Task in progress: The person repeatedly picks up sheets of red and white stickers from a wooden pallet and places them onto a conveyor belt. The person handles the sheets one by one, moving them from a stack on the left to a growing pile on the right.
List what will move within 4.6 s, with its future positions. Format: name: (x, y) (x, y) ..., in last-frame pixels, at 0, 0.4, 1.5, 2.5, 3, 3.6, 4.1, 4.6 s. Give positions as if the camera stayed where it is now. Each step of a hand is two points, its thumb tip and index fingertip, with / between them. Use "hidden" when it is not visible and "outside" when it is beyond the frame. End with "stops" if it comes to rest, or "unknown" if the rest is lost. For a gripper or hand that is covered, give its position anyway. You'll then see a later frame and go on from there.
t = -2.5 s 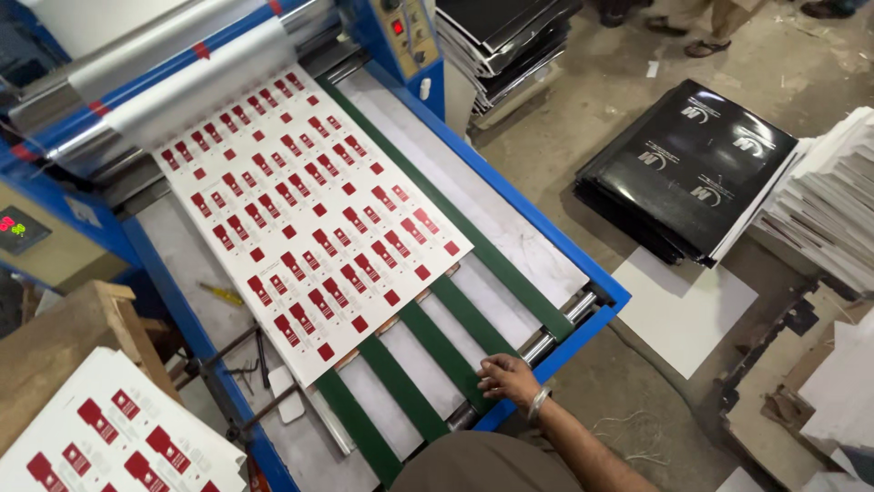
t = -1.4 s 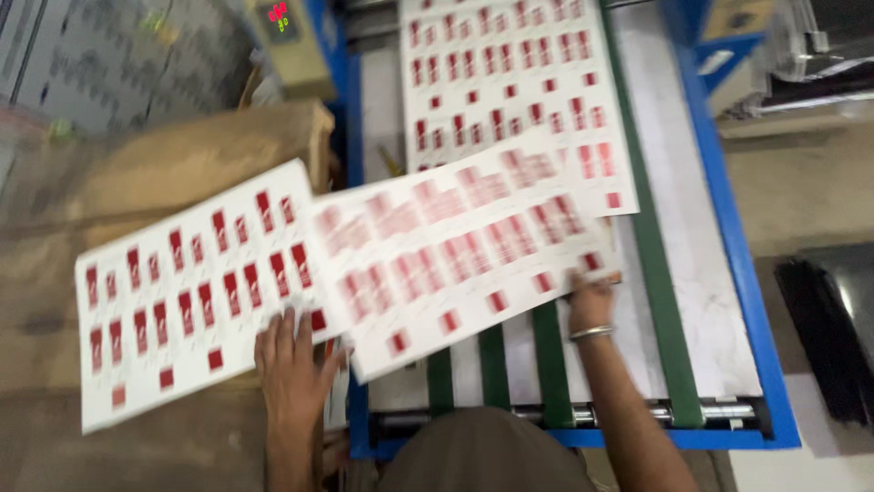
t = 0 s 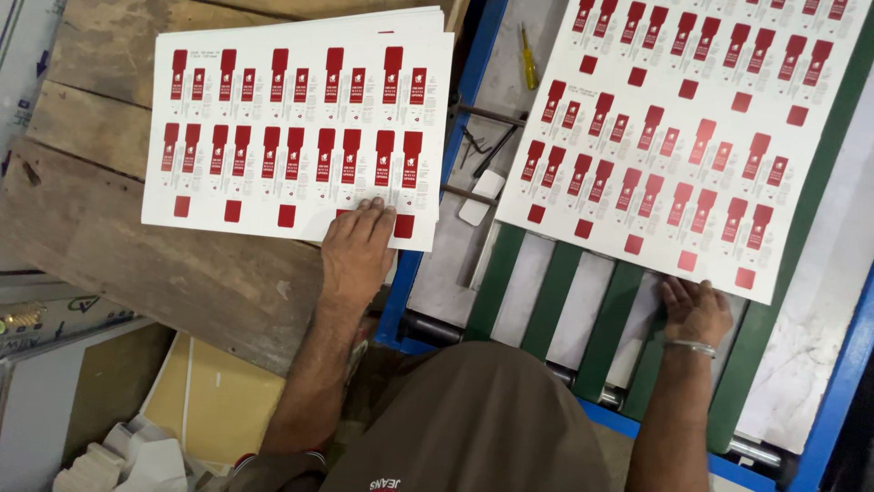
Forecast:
red and white printed sheet: (655, 184) (690, 34) (690, 34) (690, 34) (690, 34) hidden hidden hidden
red and white printed sheet: (294, 137) (317, 131) (637, 227) (661, 35) stops
red and white printed sheet: hidden hidden (293, 128) (298, 125) (459, 172) (653, 216) (629, 224) (633, 200)
left hand: (388, 237)/(390, 209) (405, 227)/(411, 195) (388, 223)/(390, 200) (355, 215)/(362, 183) (498, 272)/(488, 229) (388, 219)/(390, 192) (381, 226)/(387, 196) (380, 229)/(378, 192)
right hand: (711, 283)/(709, 276) (612, 268)/(603, 250) (726, 320)/(745, 304) (644, 285)/(640, 278) (582, 249)/(591, 225) (736, 307)/(750, 296) (713, 312)/(730, 293) (718, 310)/(702, 306)

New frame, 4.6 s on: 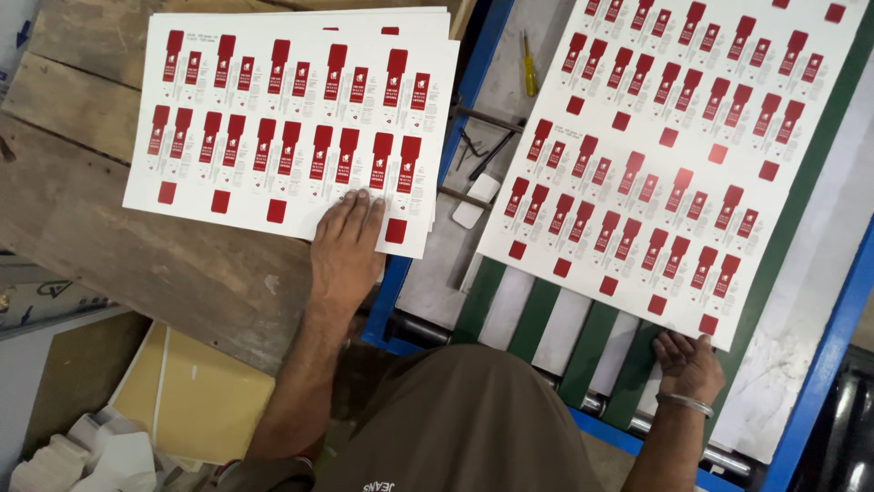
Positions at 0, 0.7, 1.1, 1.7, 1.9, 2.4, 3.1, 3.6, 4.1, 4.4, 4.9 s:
red and white printed sheet: (635, 225) (677, 101) (677, 101) (677, 101) (677, 101) (677, 101) (677, 101) (677, 101) hidden hidden hidden
red and white printed sheet: (289, 134) (393, 181) (593, 204) (625, 262) (622, 258) (628, 234) (695, 88) stops
red and white printed sheet: hidden (293, 124) (293, 124) (293, 124) (293, 124) (293, 124) (376, 156) (570, 200) (637, 258) (624, 254) (627, 231)
left hand: (378, 236)/(379, 199) (484, 274)/(492, 239) (410, 241)/(394, 192) (382, 222)/(388, 197) (381, 231)/(387, 204) (383, 240)/(381, 199) (454, 259)/(464, 223) (423, 248)/(402, 196) (382, 223)/(385, 195) (381, 225)/(385, 197) (384, 238)/(378, 195)
right hand: (708, 338)/(692, 332) (523, 280)/(516, 254) (692, 297)/(714, 279) (704, 359)/(714, 351) (702, 354)/(714, 341) (701, 332)/(694, 321) (538, 296)/(529, 269) (674, 284)/(695, 262) (713, 355)/(727, 343) (699, 356)/(717, 340) (705, 337)/(693, 327)

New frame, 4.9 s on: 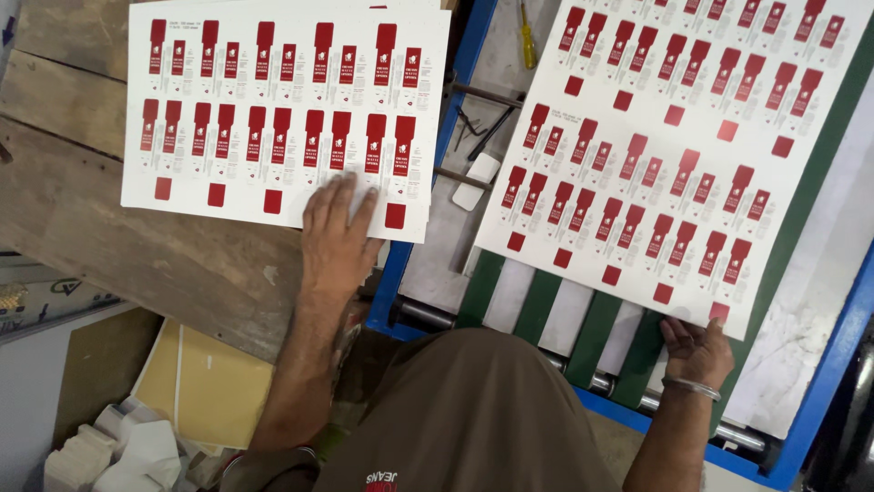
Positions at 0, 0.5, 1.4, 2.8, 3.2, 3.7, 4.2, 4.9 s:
red and white printed sheet: (635, 219) (687, 59) (687, 59) (687, 59) (687, 59) hidden hidden hidden
red and white printed sheet: (284, 120) (316, 113) (689, 220) (706, 44) stops
red and white printed sheet: hidden (163, 104) (163, 104) (260, 109) (292, 112) (518, 144) (629, 155) (670, 212)
left hand: (381, 234)/(372, 191) (378, 218)/(386, 182) (382, 207)/(387, 178) (337, 212)/(342, 178) (410, 217)/(407, 174) (429, 225)/(393, 170) (130, 109)/(110, 81) (373, 204)/(364, 178)
right hand: (719, 321)/(707, 310) (606, 281)/(600, 264) (748, 314)/(765, 303) (684, 311)/(678, 305) (572, 267)/(569, 236) (709, 254)/(763, 214) (762, 292)/(804, 266) (750, 304)/(778, 283)

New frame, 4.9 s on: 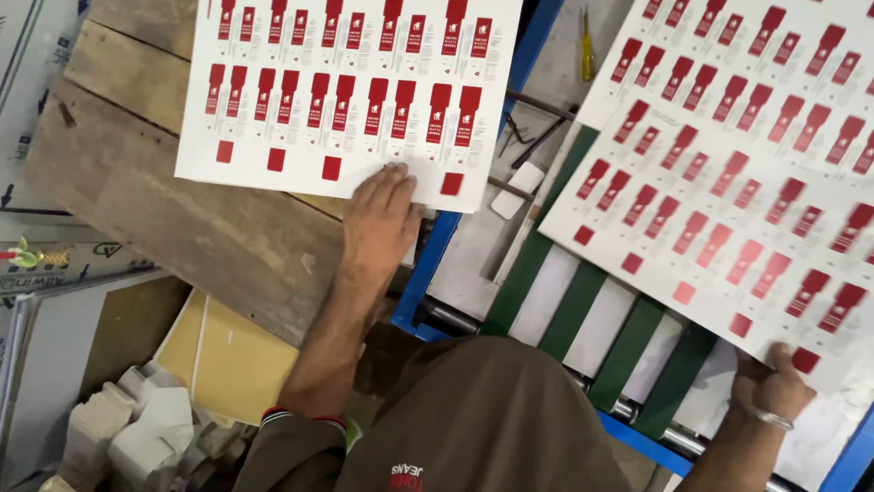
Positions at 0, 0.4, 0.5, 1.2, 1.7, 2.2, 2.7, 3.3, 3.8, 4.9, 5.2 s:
red and white printed sheet: (724, 239) (706, 234) (710, 232) (837, 89) (837, 89) (837, 89) (837, 89) (837, 89) (837, 89) hidden hidden
red and white printed sheet: (348, 85) (348, 85) (348, 85) (357, 92) (558, 181) (745, 252) (709, 253) (866, 87) stops
red and white printed sheet: hidden hidden hidden hidden (357, 89) (357, 89) (357, 89) (361, 91) (390, 108) (748, 256) (802, 252)
left hand: (413, 203)/(408, 176) (419, 207)/(413, 176) (418, 208)/(413, 177) (398, 197)/(400, 173) (539, 279)/(534, 235) (438, 209)/(428, 161) (435, 201)/(429, 168) (388, 184)/(399, 154) (428, 204)/(438, 167) (434, 184)/(423, 143) (427, 178)/(421, 140)
right hand: (780, 346)/(811, 328) (751, 337)/(782, 319) (755, 330)/(782, 312) (728, 321)/(735, 320) (626, 276)/(639, 247) (759, 348)/(793, 330) (726, 335)/(754, 320) (687, 319)/(678, 312) (624, 267)/(637, 249) (731, 339)/(757, 322) (741, 323)/(764, 306)

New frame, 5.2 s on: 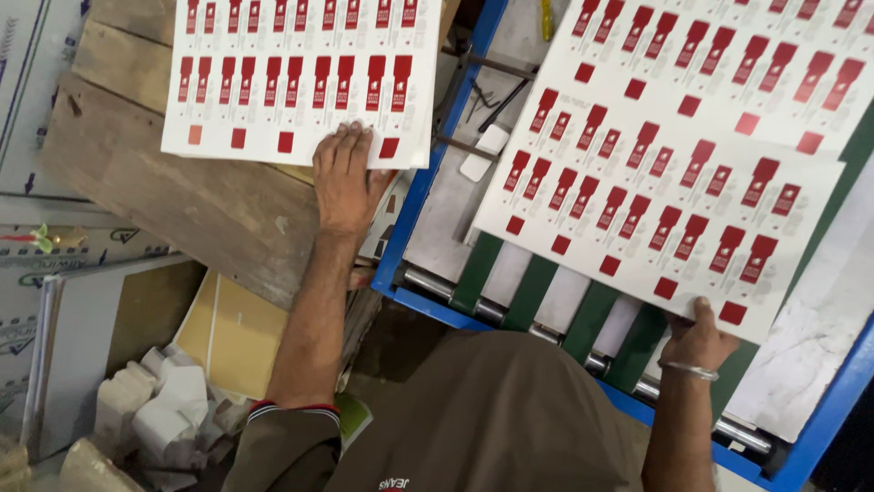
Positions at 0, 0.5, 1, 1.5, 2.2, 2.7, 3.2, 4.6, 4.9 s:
red and white printed sheet: (655, 212) (706, 202) (706, 202) (706, 202) (706, 202) (706, 202) (706, 202) hidden hidden
red and white printed sheet: (300, 61) (300, 61) (305, 63) (311, 74) (700, 194) (670, 203) (754, 13) stops
red and white printed sheet: hidden hidden hidden hidden (318, 50) (318, 50) (318, 50) (751, 164) (756, 167)
left hand: (377, 169)/(366, 132) (376, 170)/(360, 134) (393, 170)/(373, 134) (381, 163)/(387, 131) (411, 174)/(393, 126) (400, 166)/(394, 137) (382, 157)/(381, 122) (382, 152)/(381, 106) (380, 166)/(378, 125)
right hand: (700, 300)/(726, 282) (721, 304)/(700, 303) (628, 313)/(624, 306) (577, 271)/(579, 251) (743, 288)/(771, 275) (723, 293)/(743, 288) (720, 294)/(711, 291) (768, 262)/(791, 257) (764, 283)/(788, 273)

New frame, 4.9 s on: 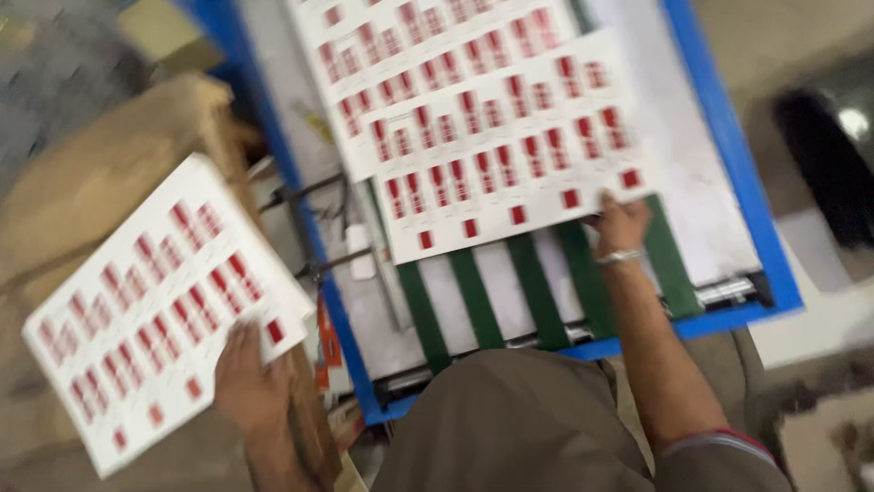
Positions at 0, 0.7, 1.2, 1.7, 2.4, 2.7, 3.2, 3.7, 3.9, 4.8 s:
red and white printed sheet: (503, 148) (468, 198) (469, 181) (344, 120) (344, 120) (344, 120) (344, 120) (344, 120) (344, 120) hidden
red and white printed sheet: (164, 314) (164, 314) (164, 314) (192, 322) (495, 180) (496, 217) (485, 204) (466, 183) stops
red and white printed sheet: hidden hidden hidden (148, 346) (148, 346) (148, 346) (148, 346) (155, 346) (179, 337) (499, 196)
left hand: (279, 349)/(252, 323) (278, 382)/(260, 358) (292, 383)/(269, 357) (307, 370)/(289, 338) (279, 368)/(264, 349) (286, 368)/(262, 348) (282, 365)/(263, 346) (269, 376)/(254, 350) (301, 362)/(287, 335) (299, 350)/(255, 332)
right hand: (603, 193)/(610, 175) (587, 222)/(590, 202) (585, 201)/(584, 196) (469, 272)/(458, 263) (578, 205)/(582, 185) (584, 245)/(587, 226) (578, 226)/(580, 213) (573, 243)/(572, 241) (499, 275)/(493, 266) (607, 219)/(610, 201)

